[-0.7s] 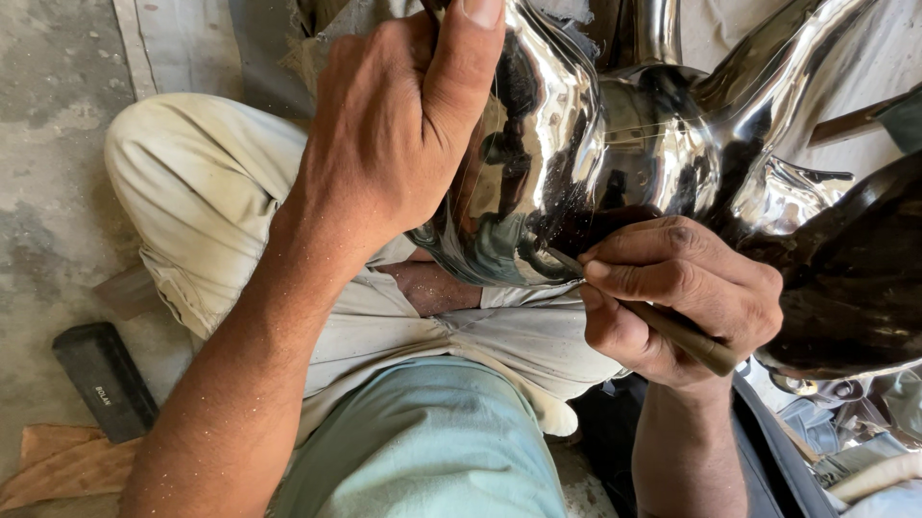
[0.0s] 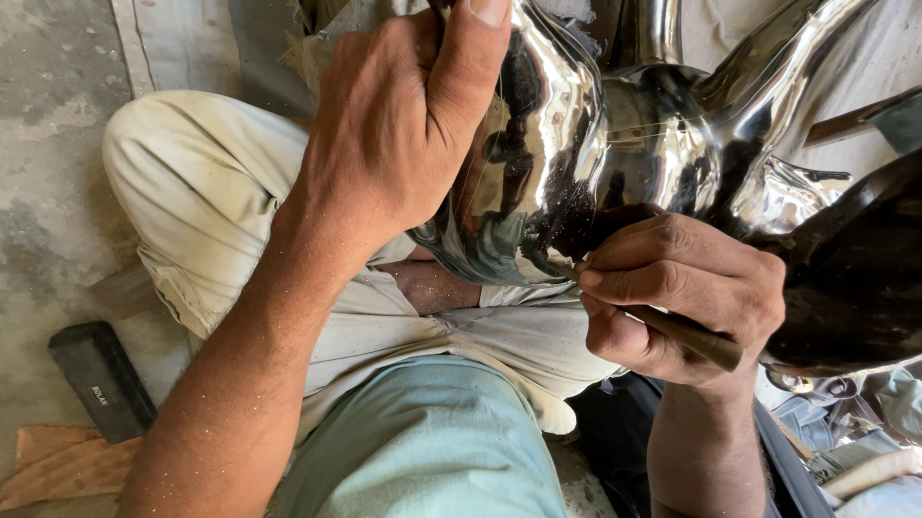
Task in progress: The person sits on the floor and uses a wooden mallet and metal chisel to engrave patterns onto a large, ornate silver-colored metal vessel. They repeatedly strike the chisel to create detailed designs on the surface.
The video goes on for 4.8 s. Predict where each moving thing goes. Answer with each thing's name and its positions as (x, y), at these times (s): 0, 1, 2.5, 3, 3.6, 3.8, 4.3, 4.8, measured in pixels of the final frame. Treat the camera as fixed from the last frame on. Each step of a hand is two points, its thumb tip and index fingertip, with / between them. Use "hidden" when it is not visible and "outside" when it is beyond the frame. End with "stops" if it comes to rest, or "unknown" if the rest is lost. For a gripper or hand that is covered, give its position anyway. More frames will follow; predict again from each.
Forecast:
metal engraving chisel: (655, 318) (709, 239) (647, 338) (693, 246) (689, 254) (680, 266) (664, 283) (647, 303)
left hand: (498, 4)/(459, 102) (496, 1)/(471, 115) (489, 10)/(459, 115) (478, 9)/(440, 122) (478, 14)/(439, 125) (479, 12)/(440, 129) (480, 18)/(442, 127) (484, 21)/(439, 138)
right hand: (582, 301)/(596, 290) (659, 211)/(657, 211) (617, 295)/(616, 295) (664, 210)/(675, 217) (648, 210)/(652, 214) (633, 228)/(645, 229) (616, 243)/(636, 249) (603, 261)/(618, 262)

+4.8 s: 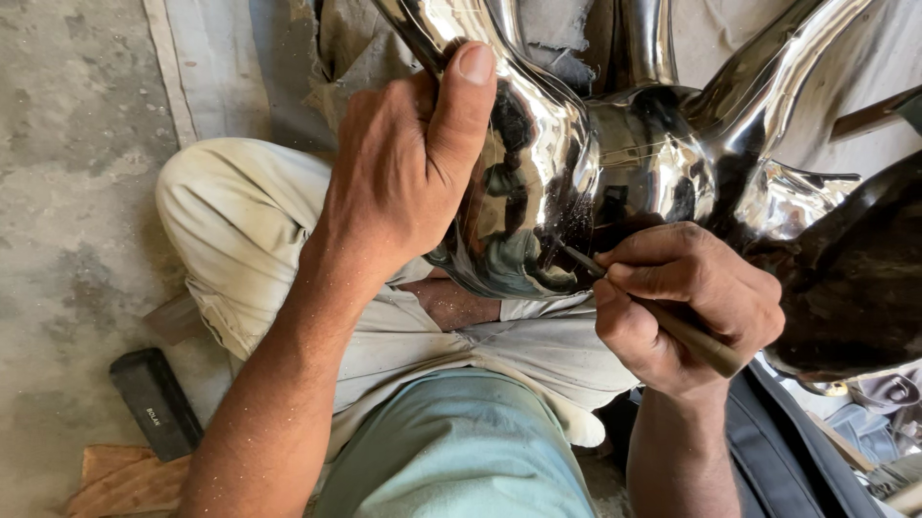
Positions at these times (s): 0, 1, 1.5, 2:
polished metal elephant statue: (634, 176) (642, 179) (636, 186) (542, 170)
metal engraving chisel: (651, 308) (668, 325) hidden hidden
left hand: (478, 68)/(448, 167) (481, 60)/(466, 150) (480, 10)/(470, 112) outside/(403, 2)
right hand: (607, 270)/(621, 270) (599, 295)/(620, 300) outside (763, 339)/(703, 337)

